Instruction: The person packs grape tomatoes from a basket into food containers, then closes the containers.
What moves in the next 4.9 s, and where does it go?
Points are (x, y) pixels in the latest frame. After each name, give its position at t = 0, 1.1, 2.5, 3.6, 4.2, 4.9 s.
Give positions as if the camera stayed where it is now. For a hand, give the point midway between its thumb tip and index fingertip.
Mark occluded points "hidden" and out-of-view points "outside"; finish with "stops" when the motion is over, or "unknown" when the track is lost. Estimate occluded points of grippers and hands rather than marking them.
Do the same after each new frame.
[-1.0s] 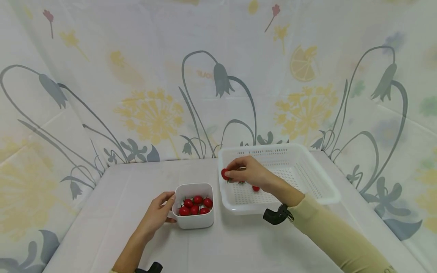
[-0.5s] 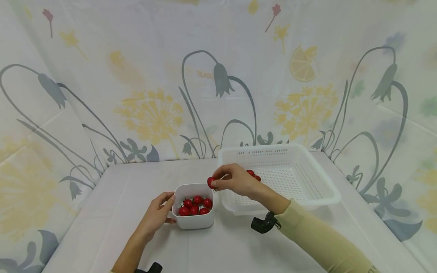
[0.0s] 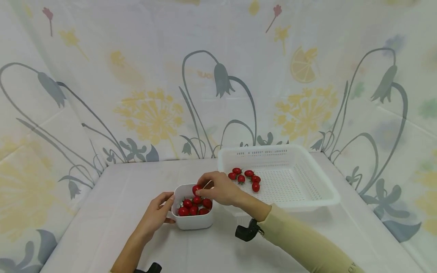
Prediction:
red grape tomato: (197, 190) (184, 202) (189, 205) stops
right hand: (198, 190) (186, 203) (192, 194) (256, 163) (263, 161) (259, 175)

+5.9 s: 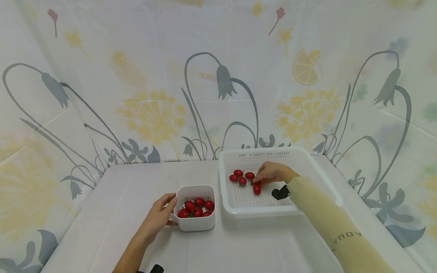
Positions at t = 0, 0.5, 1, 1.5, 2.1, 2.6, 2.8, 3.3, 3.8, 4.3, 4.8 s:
red grape tomato: (257, 181) (258, 174) (256, 169) (248, 171) (235, 176) (223, 183) (219, 185) (210, 191) (198, 198) (190, 204) (189, 204)
right hand: (255, 182) (256, 172) (256, 168) (249, 171) (236, 175) (225, 183) (220, 185) (211, 191) (200, 197) (191, 204) (191, 206)

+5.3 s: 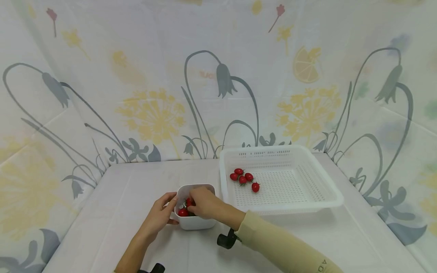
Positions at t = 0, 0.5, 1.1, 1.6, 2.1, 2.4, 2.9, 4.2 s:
right hand: (192, 206) (190, 206) (203, 196) (228, 178) (252, 162) (258, 161) (262, 170) (252, 186)

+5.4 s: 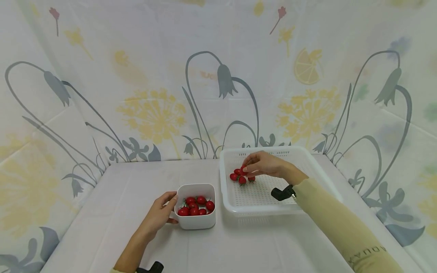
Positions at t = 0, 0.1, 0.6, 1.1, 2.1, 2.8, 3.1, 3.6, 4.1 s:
red grape tomato: (245, 170) (244, 169) (239, 168) (232, 174) (204, 192) (190, 198) (188, 200) stops
right hand: (245, 169) (245, 168) (240, 167) (233, 173) (205, 191) (191, 196) (189, 198) (189, 201) (188, 203)

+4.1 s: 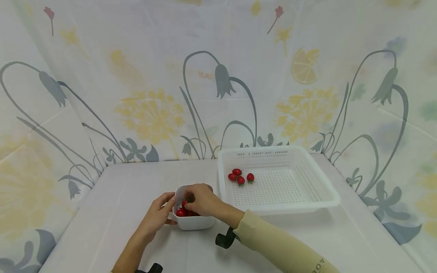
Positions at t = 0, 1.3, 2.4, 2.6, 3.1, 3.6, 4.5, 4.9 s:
red grape tomato: (251, 177) (251, 177) (251, 177) (251, 177) (251, 177) (251, 177) (246, 177) (243, 170)
right hand: (186, 203) (223, 179) (255, 162) (256, 161) (255, 167) (252, 173) (247, 177) (245, 169)

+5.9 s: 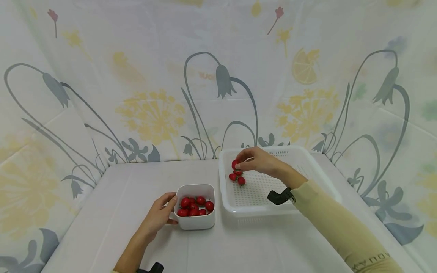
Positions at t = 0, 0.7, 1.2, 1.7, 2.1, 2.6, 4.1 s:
red grape tomato: (236, 165) (221, 175) (209, 185) (198, 195) (195, 200) (196, 201) (199, 200)
right hand: (237, 165) (223, 176) (210, 186) (199, 195) (193, 202) (194, 203) (231, 175)

